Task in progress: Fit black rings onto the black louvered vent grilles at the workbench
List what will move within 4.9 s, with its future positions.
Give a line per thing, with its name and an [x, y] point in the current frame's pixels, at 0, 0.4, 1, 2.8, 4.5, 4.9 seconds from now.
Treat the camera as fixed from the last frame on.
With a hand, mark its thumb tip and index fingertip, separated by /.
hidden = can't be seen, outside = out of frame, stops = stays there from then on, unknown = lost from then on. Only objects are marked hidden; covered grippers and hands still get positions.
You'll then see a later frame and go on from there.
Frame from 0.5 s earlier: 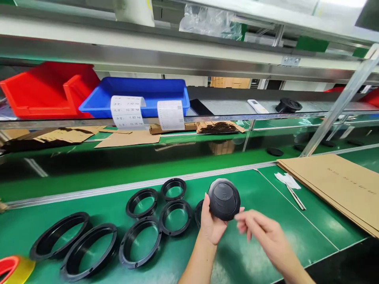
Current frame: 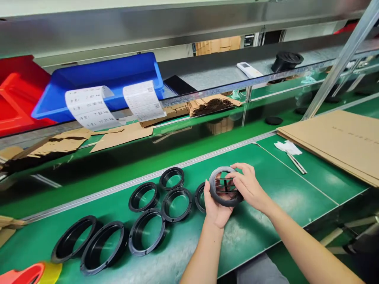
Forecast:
round black louvered vent grille: [226, 187] [226, 188] [224, 187] [214, 200] [233, 195] [233, 195]
round black louvered vent grille: [273, 121] [273, 121] [273, 121] [273, 121] [220, 142] [200, 184]
left hand: [209, 180]/[221, 176] [208, 179]/[223, 176] [205, 180]/[219, 175] [263, 229]/[255, 208] [219, 180]/[205, 170] [180, 186]/[191, 171]
right hand: [235, 180]/[227, 181] [245, 180]/[232, 176] [247, 186]/[233, 176] [206, 214]/[200, 188] [229, 140]/[226, 142] [216, 188]/[205, 188]

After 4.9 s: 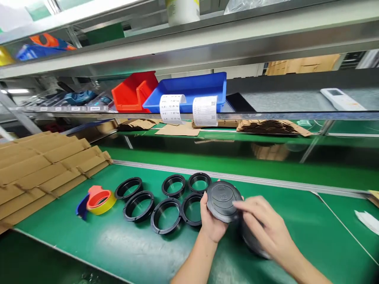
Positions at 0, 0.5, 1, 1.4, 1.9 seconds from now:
round black louvered vent grille: [224, 201] [232, 217] [228, 211] [230, 212] [196, 182]
left hand: [206, 193]/[220, 184] [214, 198]/[228, 187] [211, 192]/[228, 187] [216, 193]/[231, 190] [224, 222]/[215, 205]
right hand: [242, 218]/[230, 210] [250, 209]/[236, 205] [252, 209]/[237, 201] [231, 236]/[230, 202] [198, 194]/[200, 173]

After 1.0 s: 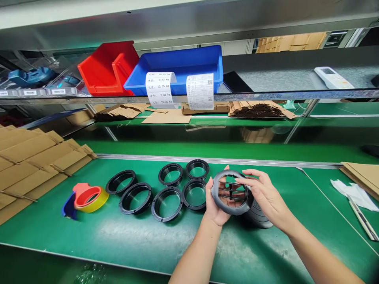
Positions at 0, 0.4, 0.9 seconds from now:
round black louvered vent grille: [232, 192] [227, 192] [188, 168]
left hand: [212, 177]/[227, 170] [216, 177]/[229, 173] [227, 203]/[218, 188]
right hand: [254, 188]/[239, 181] [233, 213]/[230, 183] [196, 180]/[196, 159]

